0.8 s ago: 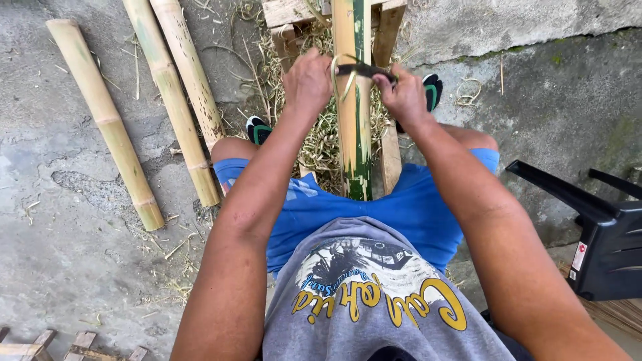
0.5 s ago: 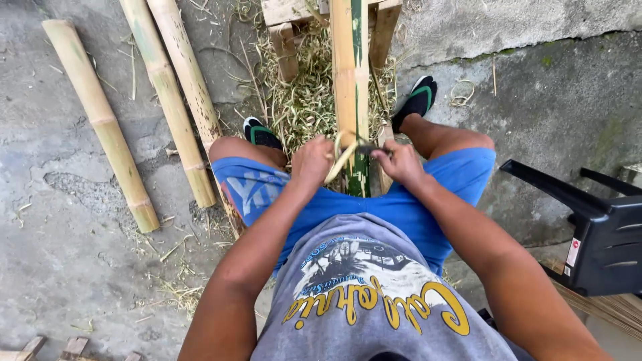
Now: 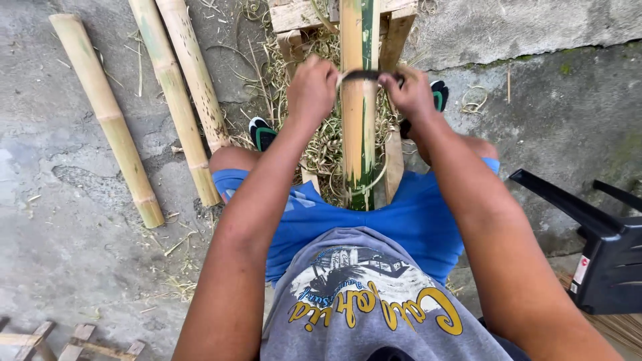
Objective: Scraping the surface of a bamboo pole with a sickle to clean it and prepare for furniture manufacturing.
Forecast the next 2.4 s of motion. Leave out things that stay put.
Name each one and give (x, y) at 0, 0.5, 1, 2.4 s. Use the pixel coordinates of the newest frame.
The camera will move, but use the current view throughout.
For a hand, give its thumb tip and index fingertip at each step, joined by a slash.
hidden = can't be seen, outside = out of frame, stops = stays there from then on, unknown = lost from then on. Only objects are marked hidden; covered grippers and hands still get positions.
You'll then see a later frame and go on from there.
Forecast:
curved dark-bladed sickle: (363, 75) (366, 79) (368, 83) (364, 23)
left hand: (335, 74)/(333, 81) outside/(310, 2) (337, 83)/(329, 90) (335, 15)/(328, 22)
right hand: (381, 78)/(396, 72) outside/(386, 1) (375, 87)/(390, 95) (380, 27)/(383, 42)

